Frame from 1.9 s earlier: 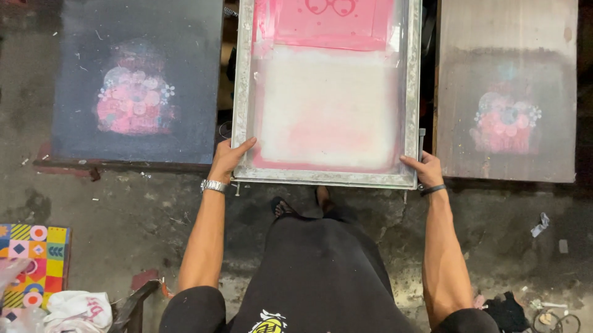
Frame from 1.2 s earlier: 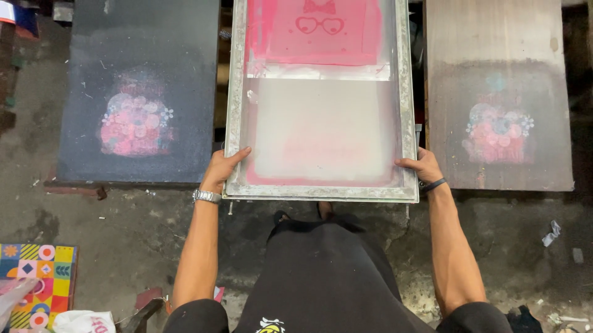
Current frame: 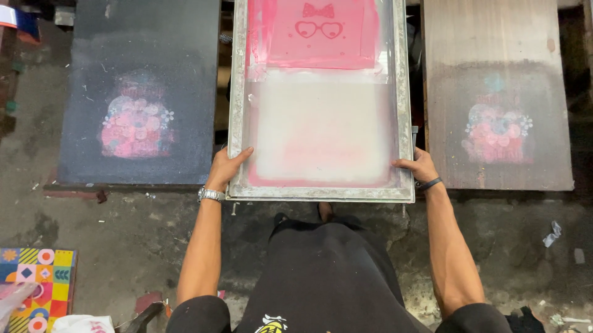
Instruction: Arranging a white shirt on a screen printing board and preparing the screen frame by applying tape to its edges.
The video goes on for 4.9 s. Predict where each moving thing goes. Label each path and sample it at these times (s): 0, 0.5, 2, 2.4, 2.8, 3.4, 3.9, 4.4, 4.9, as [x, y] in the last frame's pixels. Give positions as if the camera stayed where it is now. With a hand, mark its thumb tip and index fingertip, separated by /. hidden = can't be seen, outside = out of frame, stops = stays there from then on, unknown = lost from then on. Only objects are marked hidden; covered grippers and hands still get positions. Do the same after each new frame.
metal T-handle socket wrench: [415, 137] [416, 137] [433, 150] [438, 142] [439, 145] [436, 151] [413, 160] [414, 139] [412, 139]
left hand: [257, 149]/[247, 152] [257, 148]/[247, 152] [243, 150]/[238, 157] [241, 138]/[234, 146] [240, 144]/[234, 152] [237, 148]/[234, 156] [247, 150]/[242, 158] [256, 132]/[247, 135] [255, 134]/[248, 135]
right hand: [390, 163]/[399, 154] [392, 163]/[400, 153] [414, 155]/[419, 160] [414, 145]/[422, 149] [414, 150]/[420, 153] [412, 156]/[418, 160] [395, 165]/[398, 166] [387, 144]/[394, 137] [383, 147]/[391, 135]

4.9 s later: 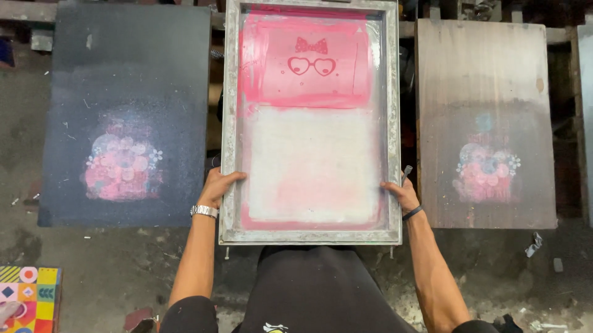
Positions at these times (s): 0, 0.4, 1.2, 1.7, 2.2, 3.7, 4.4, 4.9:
metal T-handle socket wrench: [406, 176] [406, 174] [403, 176] [407, 175] [409, 177] [461, 137] [341, 111] outside
left hand: [248, 174]/[241, 172] [249, 164]/[239, 168] [242, 162]/[233, 171] [245, 162]/[235, 171] [249, 165]/[240, 174] [234, 137]/[213, 133] [326, 86]/[330, 98] outside
right hand: [377, 183]/[385, 168] [379, 181]/[386, 172] [374, 186]/[383, 181] [375, 185]/[385, 175] [375, 187]/[385, 174] [461, 109]/[446, 114] [380, 104]/[332, 111] outside

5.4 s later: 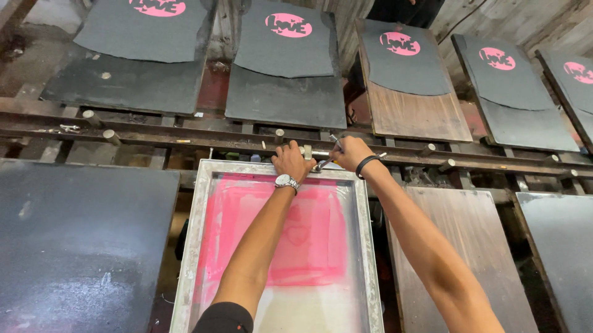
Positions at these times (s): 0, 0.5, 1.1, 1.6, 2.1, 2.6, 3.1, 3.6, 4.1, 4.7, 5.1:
metal screen printing frame with pink stencil: [283, 259] [280, 254] [282, 243] [280, 242] [283, 240] [284, 235] [273, 232] [261, 233] [273, 209] [287, 272] [276, 291]
metal T-handle socket wrench: [326, 154] [323, 154] [328, 151] [335, 152] [334, 152] [338, 153] [329, 154] [332, 152] [330, 157] [323, 157] hidden
left hand: [313, 160]/[295, 151] [322, 164]/[320, 161] [328, 164]/[322, 162] [327, 163]/[324, 162] [330, 163]/[325, 163] [330, 163]/[327, 160] [334, 164]/[330, 160] [336, 156]/[329, 161] [334, 163]/[326, 165] [326, 169]/[323, 168] [322, 168]/[319, 166]
right hand: [331, 154]/[332, 155] [325, 130]/[334, 141] [337, 130]/[349, 148] [343, 130]/[351, 136] [344, 146]/[337, 136] [348, 139]/[333, 131] [334, 155]/[348, 162] [326, 134]/[351, 128] [342, 148]/[320, 151] [321, 158]/[334, 155] [319, 160]/[326, 161]

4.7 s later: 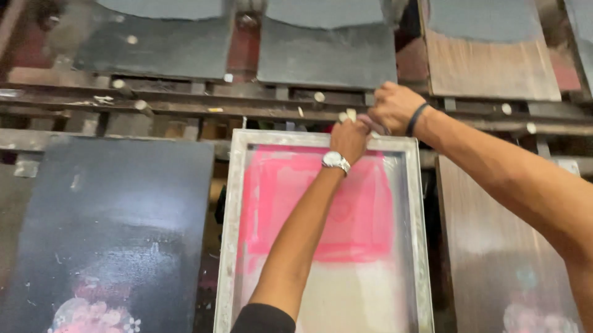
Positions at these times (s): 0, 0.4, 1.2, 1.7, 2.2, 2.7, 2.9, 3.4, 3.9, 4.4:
metal screen printing frame with pink stencil: [326, 245] [315, 263] [330, 274] [315, 301] [327, 306] [321, 312] [323, 305] [333, 304] [331, 304] [321, 293]
metal T-handle socket wrench: [369, 123] hidden hidden outside outside [491, 296] [485, 292] [497, 326] stops
left hand: [369, 135]/[366, 135] [365, 135]/[361, 133] [208, 330]/[197, 318] outside outside outside outside outside outside outside
right hand: [366, 124]/[382, 121] [361, 125]/[369, 126] unknown

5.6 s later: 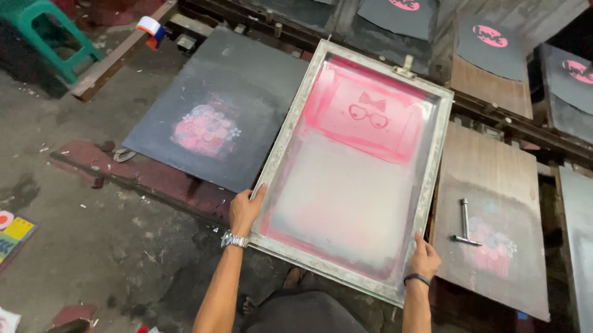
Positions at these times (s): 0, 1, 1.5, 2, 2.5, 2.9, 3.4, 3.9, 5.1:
metal screen printing frame with pink stencil: [352, 162] [251, 144] [254, 101] [248, 92] [345, 146] stops
orange and blue tape dispenser: [151, 31] [151, 31] [151, 31] [151, 31] [159, 38] [118, 85] [56, 129] [102, 141] [455, 183]
left hand: [264, 186]/[254, 194] [154, 186]/[147, 208] [169, 107]/[155, 123] [176, 133]/[177, 133] [94, 115]/[105, 119] [77, 132]/[84, 140] [73, 146]/[80, 139] [100, 152]/[110, 137] [459, 132]/[452, 132]
right hand: [417, 233]/[413, 243] [325, 190]/[330, 200] [306, 161]/[305, 176] [279, 123]/[291, 130] [175, 55]/[173, 33] [130, 104]/[141, 87] [85, 146]/[99, 142] [90, 164]/[130, 155] [439, 197]/[450, 206]

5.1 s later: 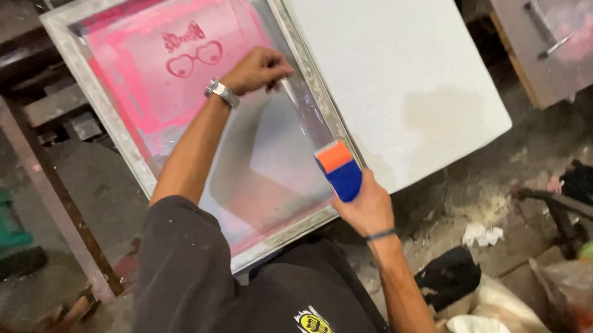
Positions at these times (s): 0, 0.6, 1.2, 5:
metal screen printing frame with pink stencil: [222, 130] [222, 130] [222, 130] [233, 95]
orange and blue tape dispenser: [339, 171] [455, 257] [504, 194] [382, 63]
left hand: [294, 76]/[287, 83] [456, 214]/[441, 220] outside unknown
right hand: [336, 202]/[356, 187] [446, 262]/[457, 256] [478, 207]/[480, 197] [328, 109]/[349, 103]

